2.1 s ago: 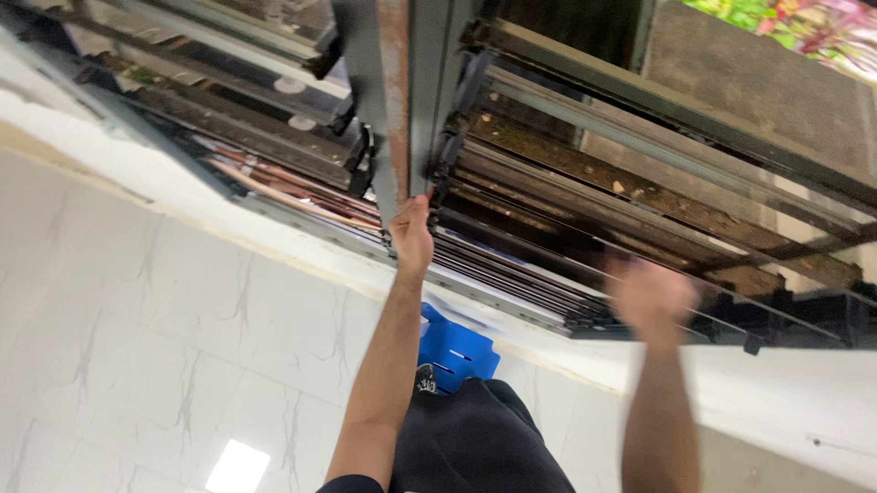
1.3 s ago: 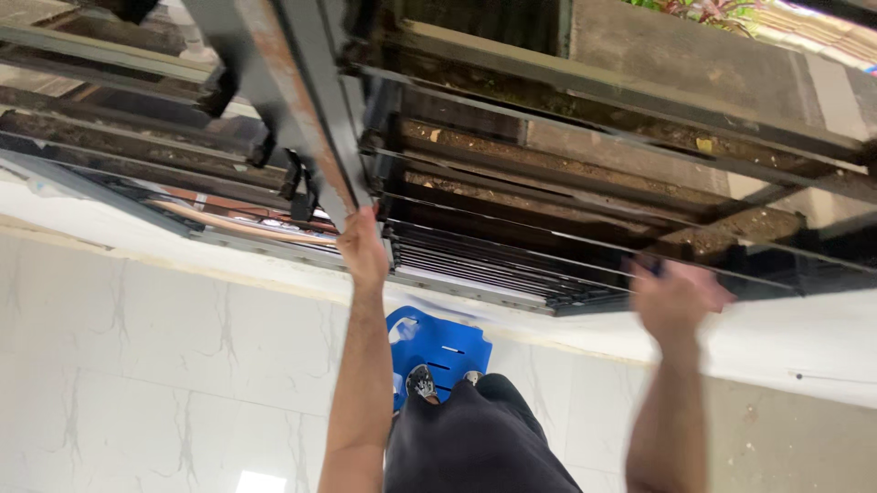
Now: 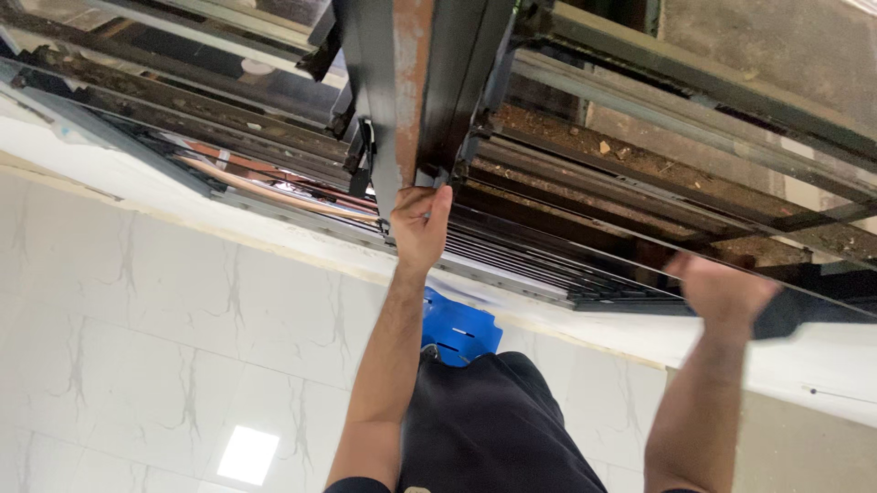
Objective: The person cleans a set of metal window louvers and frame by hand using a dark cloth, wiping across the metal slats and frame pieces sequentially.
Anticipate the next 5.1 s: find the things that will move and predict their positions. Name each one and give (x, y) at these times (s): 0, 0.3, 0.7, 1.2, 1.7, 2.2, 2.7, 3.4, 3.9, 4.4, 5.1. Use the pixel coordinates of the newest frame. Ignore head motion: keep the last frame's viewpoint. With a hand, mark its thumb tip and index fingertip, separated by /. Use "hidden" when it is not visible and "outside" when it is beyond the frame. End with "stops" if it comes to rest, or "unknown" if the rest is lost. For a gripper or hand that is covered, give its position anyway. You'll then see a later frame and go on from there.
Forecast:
dark grey and blue cloth: (754, 304) (544, 219) (531, 201) (539, 214) (673, 257) (767, 304) (533, 208) (750, 298) (709, 284) (760, 301) (708, 326)
left hand: (448, 192)/(449, 197) (448, 191)/(450, 195) (447, 185)/(449, 193) (446, 186)/(451, 198) (453, 188)/(452, 192) (452, 189)/(452, 194) (446, 188)/(452, 190) (440, 196)/(439, 205) (427, 200)/(430, 218) (421, 200)/(421, 223) (391, 210)/(398, 213)
right hand: (678, 252)/(693, 257) (490, 212)/(494, 193) (473, 188)/(480, 174) (483, 217)/(491, 191) (579, 218)/(592, 236) (669, 254)/(683, 252) (455, 195)/(468, 179) (656, 271)/(668, 272) (655, 262)/(660, 259) (704, 277)/(700, 284) (680, 360)/(709, 339)

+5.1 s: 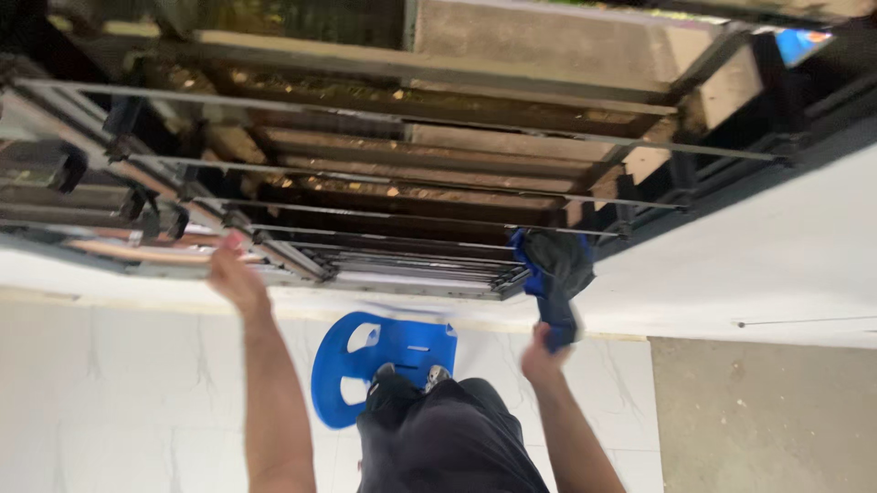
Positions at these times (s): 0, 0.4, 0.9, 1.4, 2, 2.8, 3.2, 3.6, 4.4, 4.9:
dark grey and blue cloth: (555, 274) (444, 242) (520, 256) (475, 252) (313, 237) (375, 238) (566, 243) (301, 221) (564, 253) (313, 224)
left hand: (223, 240)/(240, 240) (263, 244)/(254, 236) (267, 233)/(275, 232) (239, 224)/(264, 220) (227, 222)/(272, 215) (262, 222)/(266, 228) (262, 227)/(262, 222) (237, 224)/(263, 220) (259, 223)/(269, 224) (226, 225)/(261, 214)
right hand: (540, 315)/(556, 287) (392, 248)/(406, 236) (420, 236)/(441, 231) (398, 236)/(412, 216) (292, 264)/(276, 233) (329, 238)/(337, 218) (507, 217)/(523, 208) (267, 235)/(274, 212) (483, 221)/(505, 204) (256, 234)/(266, 218)

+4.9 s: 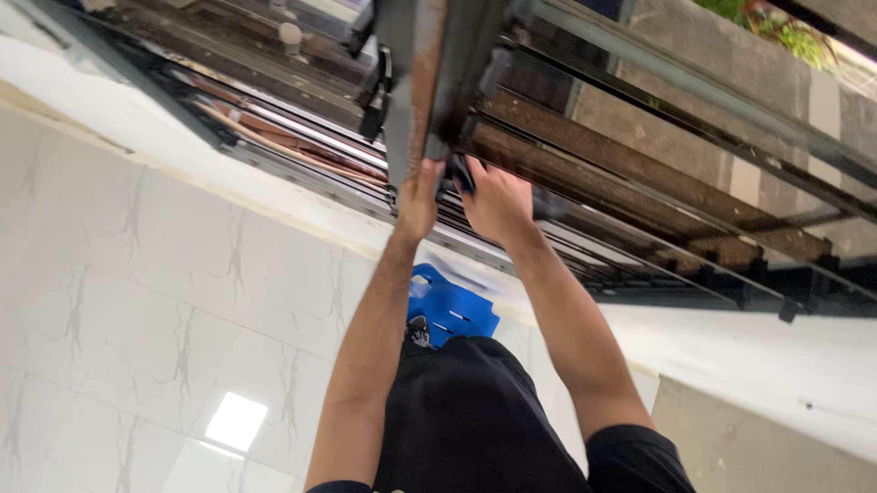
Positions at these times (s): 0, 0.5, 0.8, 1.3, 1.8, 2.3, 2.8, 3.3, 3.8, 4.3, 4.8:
dark grey and blue cloth: (514, 194) (571, 221) (749, 306) (540, 216) (522, 202) (741, 307) (558, 225) (601, 234) (517, 200) (739, 308) (606, 240)
left hand: (425, 163)/(446, 162) (428, 163)/(449, 163) (429, 164)/(450, 166) (419, 161)/(446, 165) (421, 161)/(445, 164) (439, 172)/(440, 175) (439, 176)/(439, 172) (436, 174)/(440, 174) (442, 177)/(448, 167) (446, 178)/(450, 169) (450, 178)/(453, 169)
right hand: (457, 184)/(462, 170) (536, 214)/(542, 198) (668, 256)/(685, 264) (517, 242)/(500, 189) (495, 235)/(476, 182) (672, 281)/(692, 242) (522, 225)/(529, 203) (555, 221)/(562, 214) (463, 186)/(473, 170) (553, 222)/(569, 208) (545, 213)/(559, 202)

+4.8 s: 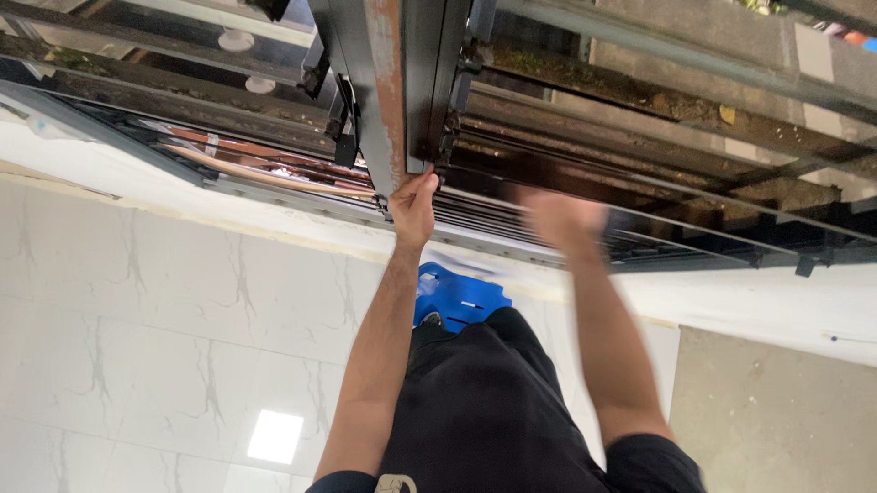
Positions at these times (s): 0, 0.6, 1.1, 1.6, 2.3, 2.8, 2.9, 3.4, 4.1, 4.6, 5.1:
dark grey and blue cloth: (596, 219) (502, 195) (512, 194) (580, 215) (581, 216) (500, 188) (506, 187) (617, 227) (658, 236) (498, 195) (648, 239)
left hand: (431, 179)/(432, 169) (424, 178)/(426, 167) (424, 177)/(427, 166) (421, 174)/(425, 164) (422, 173)/(425, 163) (418, 171)/(425, 165) (419, 170)/(425, 165) (420, 176)/(423, 166) (421, 178)/(425, 171) (402, 176)/(422, 169) (397, 177)/(413, 163)
right hand: (531, 200)/(544, 187) (439, 191)/(450, 171) (460, 169)/(482, 165) (480, 191)/(499, 184) (524, 211)/(537, 193) (431, 167)/(449, 155) (448, 164)/(469, 158) (543, 201)/(557, 206) (574, 212)/(584, 206) (439, 193)/(444, 178) (568, 216)/(580, 196)

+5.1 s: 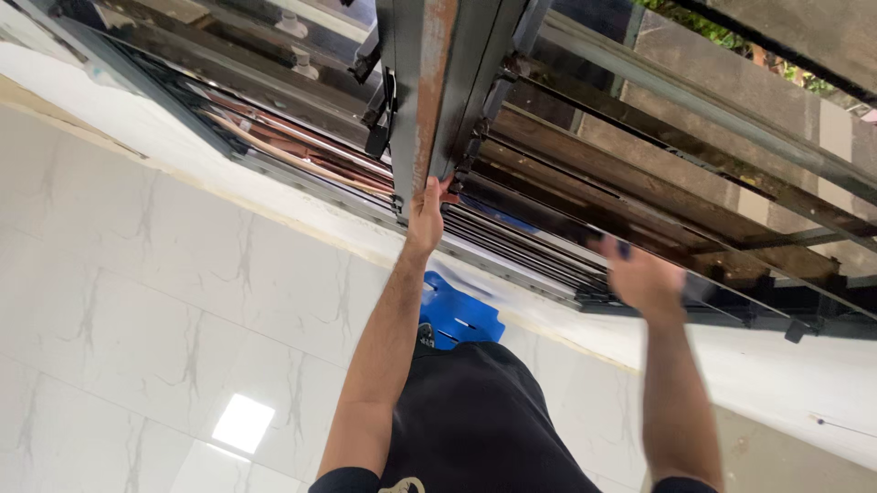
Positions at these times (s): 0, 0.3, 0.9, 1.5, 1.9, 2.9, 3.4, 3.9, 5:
dark grey and blue cloth: (665, 278) (496, 205) (498, 207) (676, 283) (636, 265) (535, 215) (572, 238) (729, 316) (498, 209)
left hand: (429, 181)/(445, 170) (430, 179)/(449, 175) (430, 180)/(452, 180) (440, 184)/(461, 185) (441, 182)/(460, 204) (454, 184)/(460, 193) (442, 185)/(449, 190) (445, 186)/(449, 189) (443, 178)/(447, 183)
right hand: (589, 244)/(603, 227) (475, 215)/(477, 179) (470, 217)/(466, 179) (615, 243)/(621, 249) (578, 228)/(583, 231) (494, 193)/(509, 175) (525, 211)/(539, 194) (683, 260)/(700, 246) (484, 231)/(476, 187)

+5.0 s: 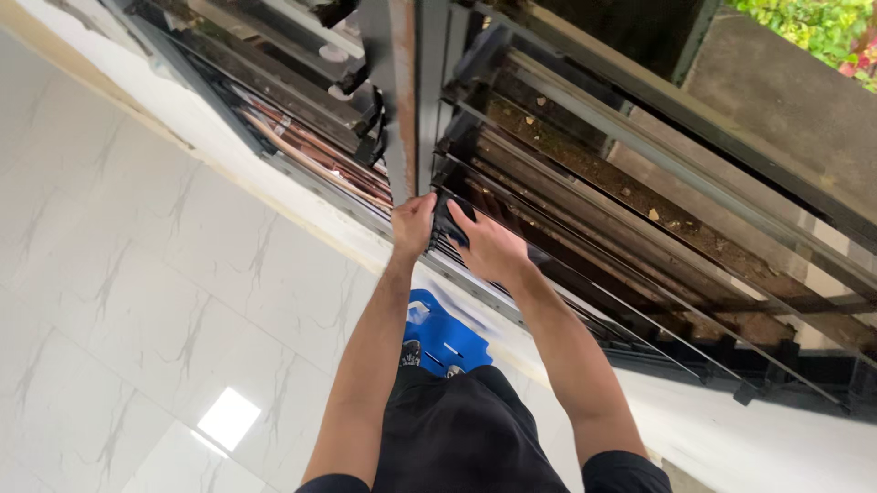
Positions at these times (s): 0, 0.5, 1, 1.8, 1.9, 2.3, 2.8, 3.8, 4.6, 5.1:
dark grey and blue cloth: (473, 229) (468, 227) (664, 341) (494, 232) (505, 237) (664, 343) (577, 299) (684, 350) (561, 282) (481, 226)
right hand: (456, 248)/(455, 205) (447, 234)/(446, 202) (595, 282)/(609, 269) (443, 206)/(458, 188) (456, 218)/(467, 212) (570, 262)/(581, 257) (539, 254)/(548, 252) (615, 285)/(618, 290) (536, 255)/(538, 255) (436, 214)/(447, 186)

